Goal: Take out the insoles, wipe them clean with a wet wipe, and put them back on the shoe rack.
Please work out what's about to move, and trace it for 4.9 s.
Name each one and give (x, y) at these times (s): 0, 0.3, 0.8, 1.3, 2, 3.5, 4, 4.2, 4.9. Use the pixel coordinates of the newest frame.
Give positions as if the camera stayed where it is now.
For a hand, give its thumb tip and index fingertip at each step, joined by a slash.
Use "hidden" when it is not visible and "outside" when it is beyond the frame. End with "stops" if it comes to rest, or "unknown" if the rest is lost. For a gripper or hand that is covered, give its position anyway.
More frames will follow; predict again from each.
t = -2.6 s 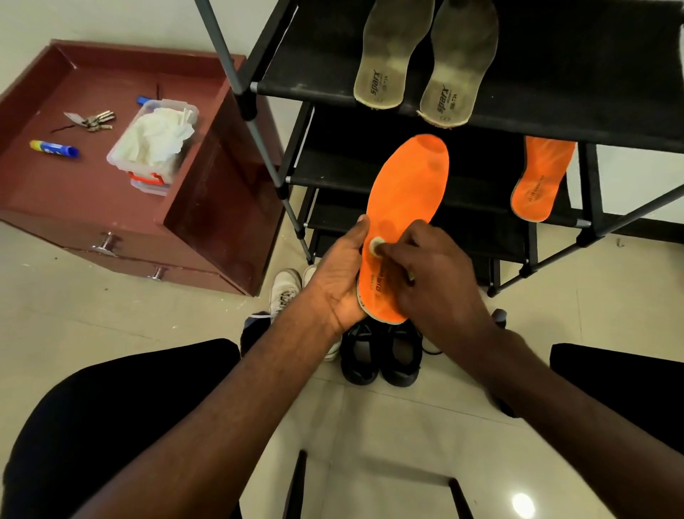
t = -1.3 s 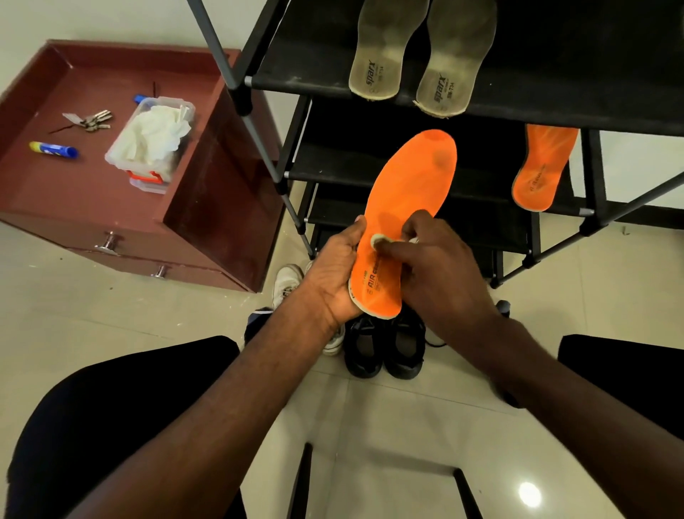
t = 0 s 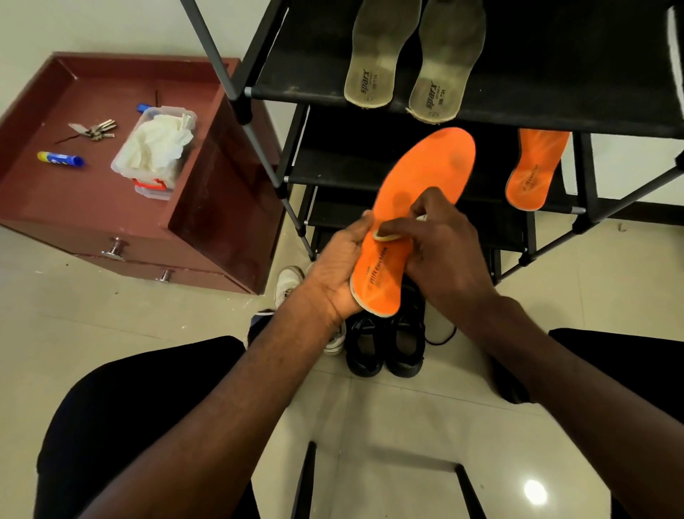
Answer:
orange insole: (405, 215) (394, 218) (403, 231) (395, 232) (394, 234) (395, 236) (405, 224) (411, 219) (407, 226)
crumpled wet wipe: (387, 234) (379, 241) (401, 225) (368, 264) (399, 236) (395, 241) (377, 246) (382, 241) (389, 240)
left hand: (371, 213)/(406, 224) (371, 215)/(404, 229) (380, 225)/(406, 240) (370, 236)/(392, 246) (367, 229)/(384, 239) (370, 228)/(393, 241) (381, 237)/(402, 242) (379, 239)/(406, 240) (373, 240)/(402, 241)
right hand: (404, 250)/(384, 226) (390, 265)/(372, 232) (412, 253)/(397, 218) (393, 284)/(369, 258) (408, 264)/(390, 233) (406, 244)/(395, 220) (391, 262)/(373, 248) (412, 255)/(387, 235) (401, 264)/(374, 245)

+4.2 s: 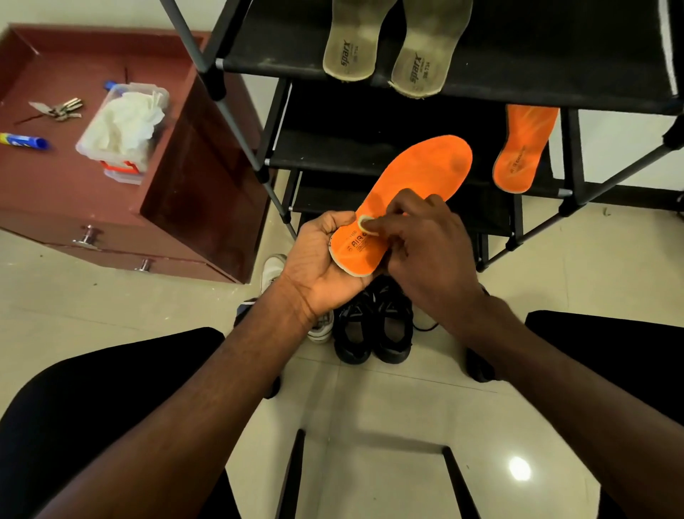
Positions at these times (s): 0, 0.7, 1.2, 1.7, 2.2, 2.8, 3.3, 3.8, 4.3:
orange insole: (395, 200) (392, 208) (389, 211) (398, 204) (390, 214) (389, 207) (389, 205) (380, 201) (384, 201)
crumpled wet wipe: (366, 224) (373, 223) (348, 240) (368, 225) (356, 238) (360, 237) (360, 234) (338, 245) (337, 253)
left hand: (363, 221)/(391, 223) (357, 223)/(387, 224) (357, 224)/(387, 229) (364, 226)/(392, 228) (358, 226)/(388, 230) (358, 222)/(387, 223) (356, 221)/(384, 223) (344, 215)/(372, 220) (348, 218)/(378, 223)
right hand: (397, 238)/(371, 217) (386, 248)/(358, 228) (375, 265)/(349, 246) (388, 252)/(371, 233) (378, 262)/(351, 242) (388, 251)/(357, 232) (374, 256)/(347, 237) (363, 268)/(334, 248) (367, 277)/(337, 259)

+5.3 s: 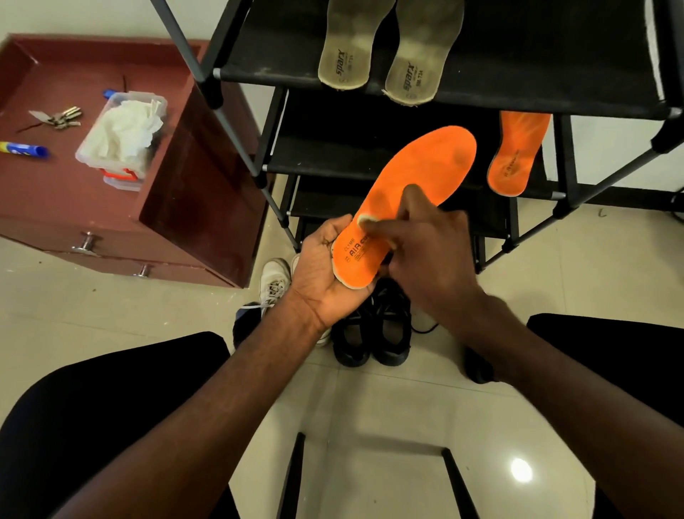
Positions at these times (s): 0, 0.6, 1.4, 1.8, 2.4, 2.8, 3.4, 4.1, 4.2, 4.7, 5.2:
orange insole: (398, 199) (370, 206) (373, 210) (383, 195) (388, 225) (386, 236) (380, 237) (391, 218) (397, 220) (404, 225) (468, 268)
crumpled wet wipe: (367, 220) (334, 260) (337, 256) (366, 244) (379, 245) (379, 243) (353, 264) (354, 250) (370, 228) (387, 245) (532, 185)
left hand: (356, 221)/(385, 223) (337, 219)/(370, 226) (333, 203)/(370, 218) (347, 209)/(381, 217) (356, 226)/(376, 244) (361, 223)/(394, 242) (359, 221)/(398, 239) (354, 202)/(396, 223) (361, 204)/(404, 226) (372, 204)/(412, 225) (458, 268)/(466, 258)
right hand: (394, 242)/(375, 211) (362, 285)/(331, 262) (376, 263)/(341, 249) (388, 248)/(356, 232) (374, 247)/(367, 233) (383, 242)/(379, 235) (372, 261)/(365, 254) (369, 259)/(357, 246) (387, 230)/(379, 219) (396, 252)/(386, 242) (537, 163)/(537, 154)

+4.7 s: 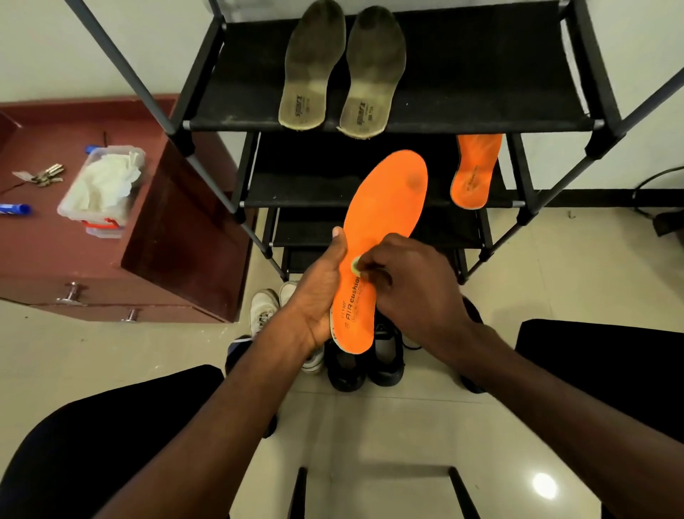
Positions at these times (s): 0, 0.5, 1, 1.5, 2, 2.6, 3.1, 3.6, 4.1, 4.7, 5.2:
orange insole: (373, 246) (432, 280) (460, 147) (446, 74) (441, 70) stops
orange insole: (477, 165) (477, 165) (477, 165) (477, 165) (477, 165) (477, 165) (464, 181) (368, 282) (351, 272) (337, 281) (343, 323)
crumpled wet wipe: (358, 266) (476, 200) (535, 135) (516, 113) (514, 155) (518, 187) (517, 194) (407, 269) (359, 265) stops
left hand: (340, 229)/(382, 245) (424, 281)/(432, 272) (459, 145)/(448, 123) (430, 82)/(424, 48) (452, 99)/(470, 78) (465, 165)/(445, 178) (446, 202)/(444, 192) (356, 327)/(369, 279) (340, 312)/(361, 259) (310, 231)/(360, 249) (319, 237)/(364, 246)
right hand: (367, 272)/(357, 263) (477, 181)/(475, 173) (546, 117)/(544, 109) (525, 102)/(523, 95) (534, 152)/(521, 150) (517, 178)/(521, 173) (518, 195)/(513, 183) (415, 264)/(408, 227) (359, 267)/(358, 254) (355, 254)/(366, 246) (343, 259)/(352, 242)

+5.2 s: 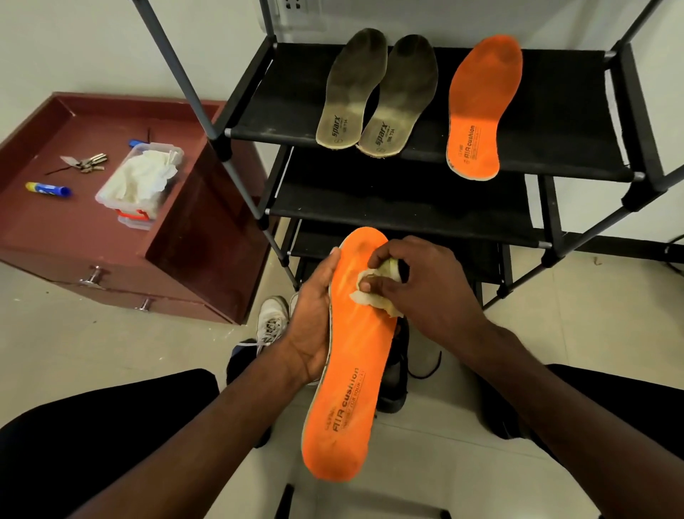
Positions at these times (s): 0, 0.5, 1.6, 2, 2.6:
orange insole: (354, 345) (342, 351) (335, 358) (329, 353) (335, 348)
crumpled wet wipe: (377, 289) (372, 299) (345, 299) (348, 306) (371, 285)
left hand: (340, 254)/(383, 269) (340, 260)/(385, 269) (351, 266)/(393, 275) (346, 262)/(387, 266) (350, 260)/(387, 268)
right hand: (361, 280)/(372, 264) (361, 289)/(367, 279) (348, 297)/(349, 296) (350, 302)/(353, 300) (367, 281)/(369, 278)

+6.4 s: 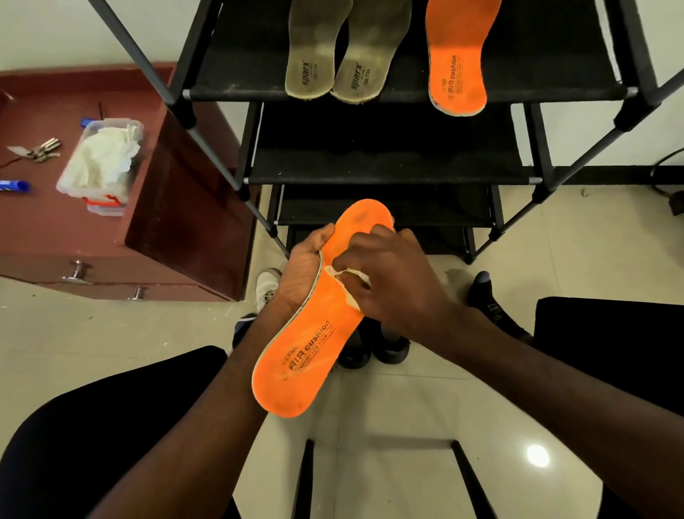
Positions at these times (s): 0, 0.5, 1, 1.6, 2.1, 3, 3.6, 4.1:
orange insole: hidden hidden (363, 304) (352, 288) (357, 280) (352, 288) (339, 287) (333, 287)
crumpled wet wipe: (347, 284) (361, 255) (376, 225) (362, 240) (364, 231) (352, 213) (329, 236) (331, 256)

